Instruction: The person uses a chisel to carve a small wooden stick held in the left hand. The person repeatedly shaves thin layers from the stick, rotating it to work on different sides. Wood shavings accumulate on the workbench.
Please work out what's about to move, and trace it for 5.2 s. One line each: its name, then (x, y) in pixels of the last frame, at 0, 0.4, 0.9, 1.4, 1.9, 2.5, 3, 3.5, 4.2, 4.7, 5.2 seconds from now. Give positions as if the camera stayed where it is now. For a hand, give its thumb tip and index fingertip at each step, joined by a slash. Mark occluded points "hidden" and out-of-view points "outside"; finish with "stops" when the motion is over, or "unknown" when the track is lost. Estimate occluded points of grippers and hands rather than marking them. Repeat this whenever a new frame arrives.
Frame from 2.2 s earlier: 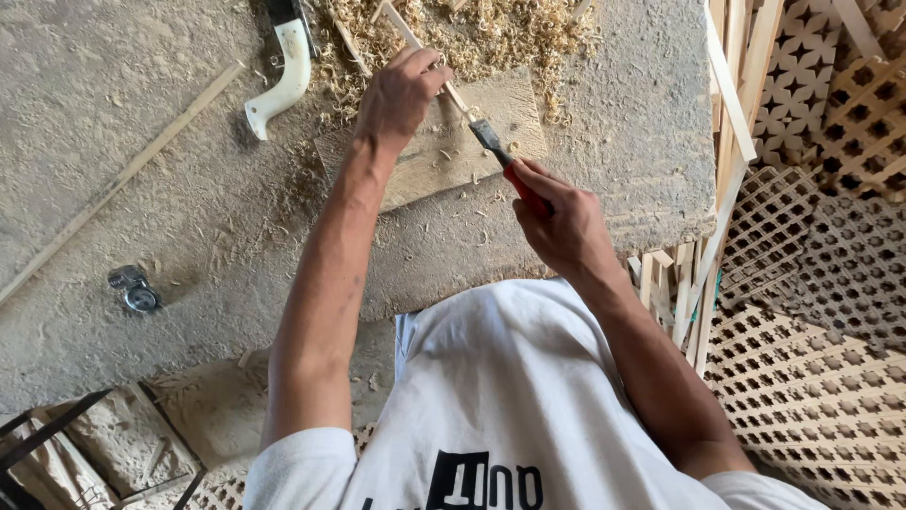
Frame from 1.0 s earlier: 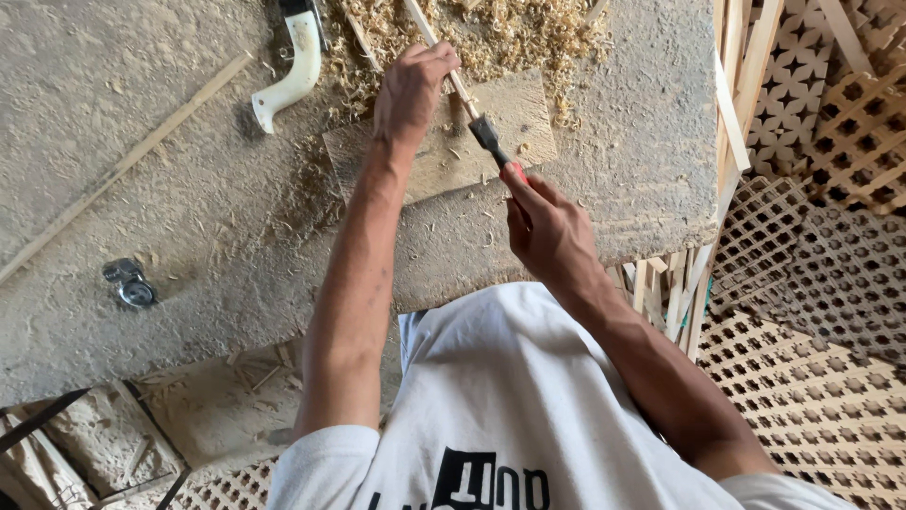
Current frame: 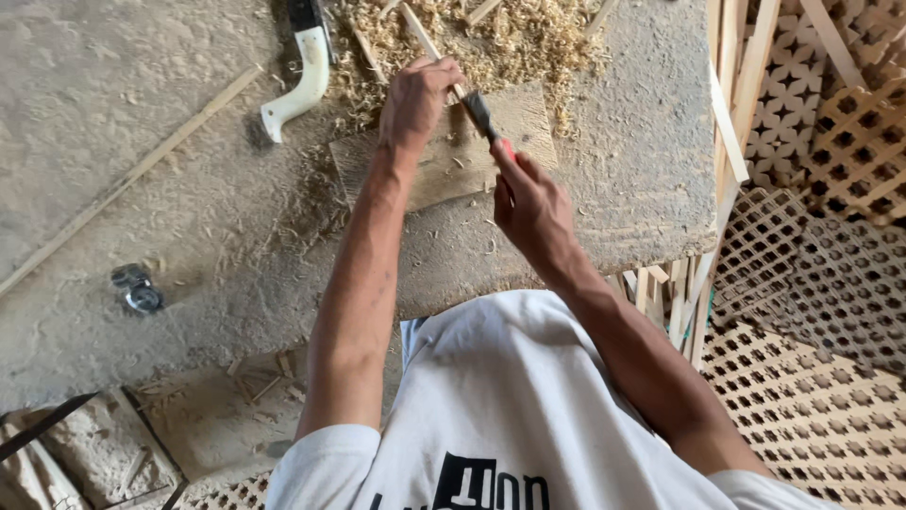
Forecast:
red-handled chisel: (497, 140) (503, 161) (505, 159) (507, 161) (574, 175) (493, 133) (501, 117) (480, 102) (478, 104) (476, 83) (479, 94)
small carved wooden stick: (437, 61) (442, 61) (442, 58) (442, 59) (456, 56) (451, 119) (454, 113) (454, 107) stops
left hand: (463, 82)/(460, 82) (457, 79)/(459, 96) (462, 79)/(455, 105) (461, 78)/(453, 95) (458, 82)/(446, 34) (460, 135)/(449, 115) (458, 119)/(445, 102) (460, 116)/(451, 105) (462, 115)/(453, 101) (471, 108)/(465, 100) (461, 111)/(448, 100)
right hand: (507, 178)/(499, 144) (517, 200)/(503, 169) (519, 201)/(508, 165) (520, 198)/(509, 163) (573, 215)/(585, 176) (503, 166)/(503, 132) (508, 152)/(498, 115) (487, 145)/(473, 105) (490, 147)/(477, 107) (480, 125)/(468, 88) (491, 134)/(478, 99)

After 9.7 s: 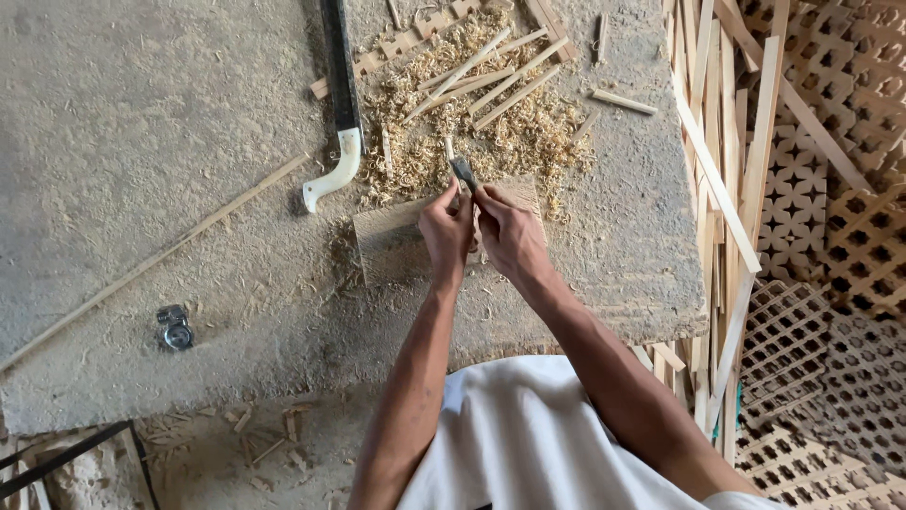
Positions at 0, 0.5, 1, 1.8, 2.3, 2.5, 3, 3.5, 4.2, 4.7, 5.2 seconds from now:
red-handled chisel: (474, 188) (469, 178) (470, 162) (474, 181) (473, 191) (469, 188) (466, 175) stops
right hand: (481, 218)/(466, 188) (477, 209)/(464, 181) (480, 195)/(466, 172) (489, 213)/(475, 186) (485, 220)/(471, 191) (478, 217)/(467, 189) (477, 204)/(468, 179) (472, 199)/(462, 173) (475, 209)/(460, 181) stops

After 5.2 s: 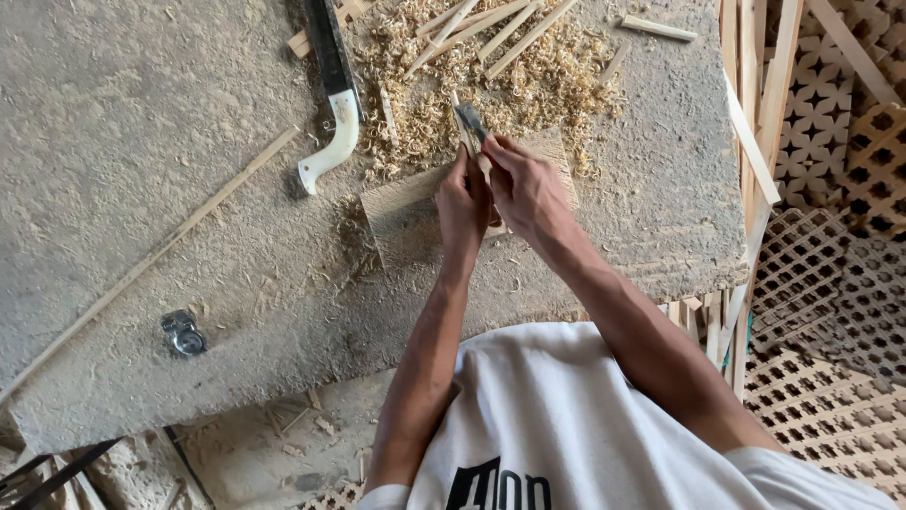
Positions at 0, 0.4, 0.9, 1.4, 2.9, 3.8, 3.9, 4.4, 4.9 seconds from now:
red-handled chisel: (484, 139) (481, 134) (481, 144) (477, 136) (479, 133) (482, 136) (482, 138) (477, 126) (473, 124)

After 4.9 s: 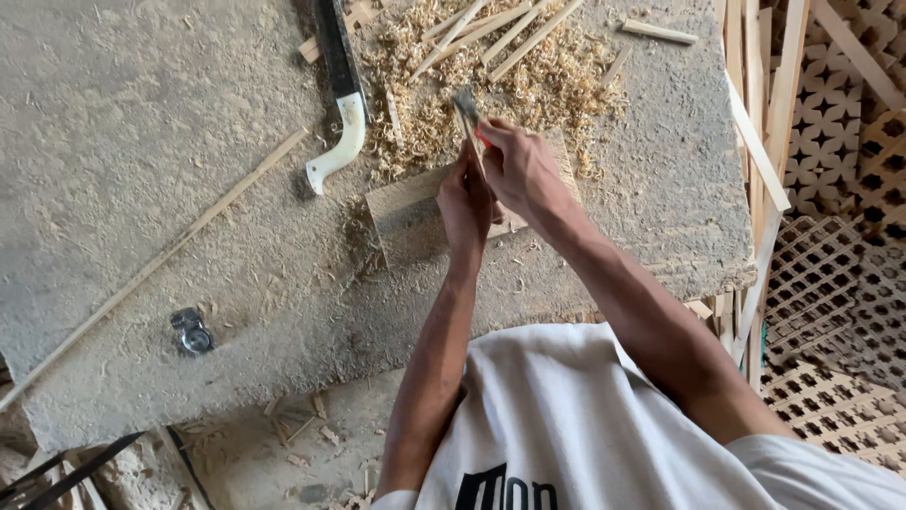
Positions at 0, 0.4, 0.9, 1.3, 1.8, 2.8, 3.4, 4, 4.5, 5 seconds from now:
red-handled chisel: (477, 125) (485, 140) (479, 127) (485, 141) (505, 149) (499, 146) (498, 143) (495, 134) (492, 132) (504, 142)
left hand: (474, 160)/(474, 148) (471, 162)/(467, 150) (471, 154)/(472, 146) (475, 164)/(468, 146) (486, 168)/(469, 149) (489, 170)/(479, 153) (492, 169)/(482, 150) (486, 169)/(477, 150) (490, 166)/(482, 145) (497, 170)/(482, 149)
right hand: (493, 158)/(477, 129) (499, 172)/(484, 143) (492, 161)/(478, 131) (498, 179)/(483, 146) (520, 195)/(515, 153) (510, 180)/(498, 148) (509, 172)/(496, 146) (508, 162)/(495, 136) (504, 161)/(489, 134) (518, 170)/(501, 142)

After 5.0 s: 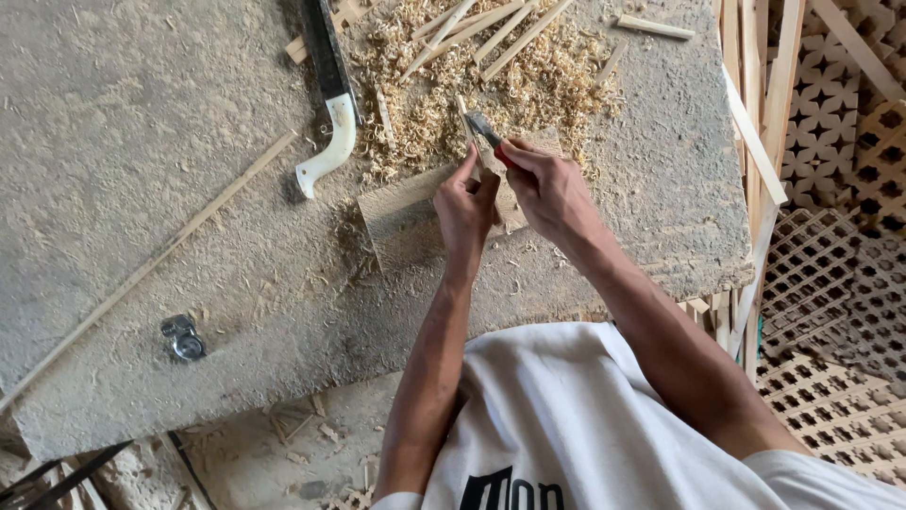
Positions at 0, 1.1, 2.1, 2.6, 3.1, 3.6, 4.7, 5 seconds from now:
red-handled chisel: (497, 144) (496, 147) (493, 142) (491, 141) (486, 129) stops

